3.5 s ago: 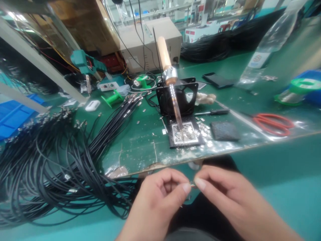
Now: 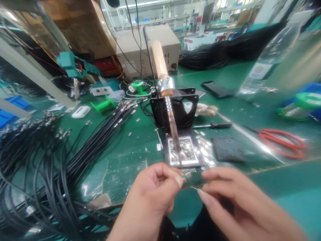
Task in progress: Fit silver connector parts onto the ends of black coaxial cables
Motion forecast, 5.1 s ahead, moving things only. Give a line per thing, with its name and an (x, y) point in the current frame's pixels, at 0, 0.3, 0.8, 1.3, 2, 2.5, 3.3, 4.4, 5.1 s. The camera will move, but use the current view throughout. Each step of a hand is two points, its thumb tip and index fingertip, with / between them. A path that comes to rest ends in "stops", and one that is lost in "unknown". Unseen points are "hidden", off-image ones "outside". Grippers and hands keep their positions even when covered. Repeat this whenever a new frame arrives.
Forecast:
small silver connector piece: (187, 175) (186, 172) (185, 171) (185, 169) (184, 170) (184, 170) (182, 172) (189, 192) (189, 196)
thin solder wire: (195, 188) (188, 178) (188, 177) (187, 175) (186, 173) (186, 173) (185, 174) hidden hidden
left hand: (188, 174)/(178, 185) (185, 173)/(177, 183) (186, 174)/(178, 183) (185, 173)/(177, 180) (184, 174)/(177, 181) (184, 174)/(177, 179) (182, 175)/(175, 181) (188, 193)/(184, 202) (190, 198)/(188, 204)
right hand: (204, 193)/(203, 196) (200, 185)/(194, 186) (202, 180)/(191, 184) (205, 177)/(193, 183) (197, 180)/(191, 183) (196, 178)/(189, 181) (195, 178)/(189, 180) (197, 189)/(194, 197) (196, 193)/(195, 202)

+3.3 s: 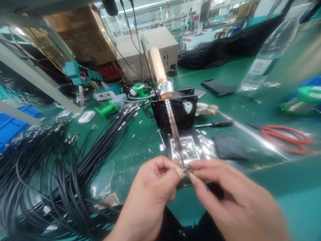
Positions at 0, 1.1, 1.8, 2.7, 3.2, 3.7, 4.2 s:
small silver connector piece: (185, 170) (192, 189) (192, 193) (191, 191) (196, 197) (199, 197) (196, 194)
thin solder wire: (187, 172) hidden hidden hidden hidden (198, 185) (196, 185)
left hand: (185, 173)/(178, 179) (191, 190)/(188, 199) (193, 194)/(191, 200) (192, 193)/(184, 204) (198, 195)/(194, 206) (202, 194)/(195, 205) (197, 194)/(191, 204)
right hand: (196, 176)/(191, 178) (199, 186)/(197, 194) (198, 190)/(198, 199) (202, 190)/(200, 196) (198, 189)/(199, 198) (204, 191)/(204, 201) (201, 189)/(199, 196)

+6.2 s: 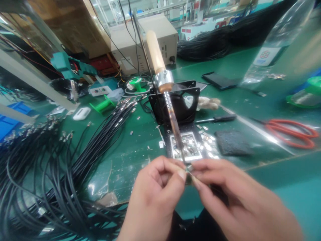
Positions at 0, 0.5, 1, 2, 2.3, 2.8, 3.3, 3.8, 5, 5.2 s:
small silver connector piece: (189, 169) (188, 165) (187, 164) (187, 164) (187, 165) (189, 172) (195, 188) (194, 191) stops
thin solder wire: (191, 175) (189, 170) (188, 169) (189, 169) (188, 171) (191, 176) (194, 177) (197, 178) stops
left hand: (187, 169)/(184, 184) (185, 165)/(183, 178) (184, 164)/(182, 176) (185, 164)/(182, 177) (183, 167)/(181, 179) (186, 172)/(184, 185) (195, 187)/(194, 197) (196, 198)/(192, 194) (197, 196)/(191, 196) (197, 195)/(192, 195)
right hand: (208, 176)/(195, 182) (204, 174)/(193, 181) (201, 174)/(192, 178) (201, 174)/(193, 177) (199, 178)/(193, 181) (204, 183)/(199, 187) (203, 181)/(202, 190) (203, 183)/(202, 192) (199, 186)/(200, 193) (200, 186)/(202, 195)

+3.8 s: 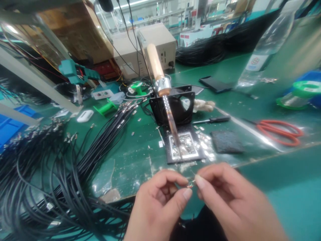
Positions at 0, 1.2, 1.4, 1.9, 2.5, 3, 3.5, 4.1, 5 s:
small silver connector piece: (191, 184) (191, 185) (191, 185) (192, 186) (193, 187) (192, 188) (192, 187) (190, 174) (186, 163)
left hand: (192, 190)/(189, 187) (193, 188)/(188, 190) (193, 187)/(189, 189) (192, 188)/(188, 195) (192, 185)/(188, 196) (191, 185)/(188, 196) (191, 188)/(185, 196) (188, 177)/(184, 183) (184, 165)/(180, 173)
right hand: (198, 177)/(198, 185) (195, 179)/(197, 187) (195, 179)/(198, 188) (196, 181)/(196, 188) (199, 183)/(200, 190) (198, 185)/(198, 191) (196, 183)/(196, 190) (201, 184)/(196, 189) (199, 168)/(190, 177)

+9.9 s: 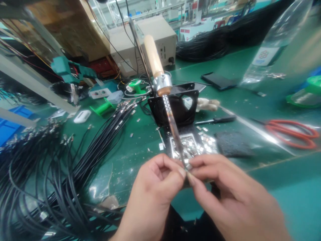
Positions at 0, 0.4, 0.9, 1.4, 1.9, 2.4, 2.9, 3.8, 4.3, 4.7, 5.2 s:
small silver connector piece: (188, 167) (189, 166) (188, 167) (188, 169) (188, 171) (187, 170) (187, 170) (188, 170) (187, 170) (188, 173) (189, 181)
left hand: (189, 171)/(182, 179) (189, 171)/(182, 179) (189, 172)/(182, 180) (190, 172)/(181, 180) (190, 174)/(180, 181) (187, 171)/(177, 179) (189, 171)/(178, 178) (190, 172)/(178, 178) (190, 171)/(178, 179) (191, 174)/(180, 182) (192, 182)/(181, 191)
right hand: (196, 177)/(192, 183) (199, 173)/(192, 181) (197, 176)/(192, 182) (197, 177)/(194, 183) (191, 165)/(195, 179) (187, 160)/(194, 176) (186, 163)/(194, 178) (188, 162)/(193, 175) (188, 163)/(195, 177) (188, 166)/(195, 181) (189, 174)/(198, 192)

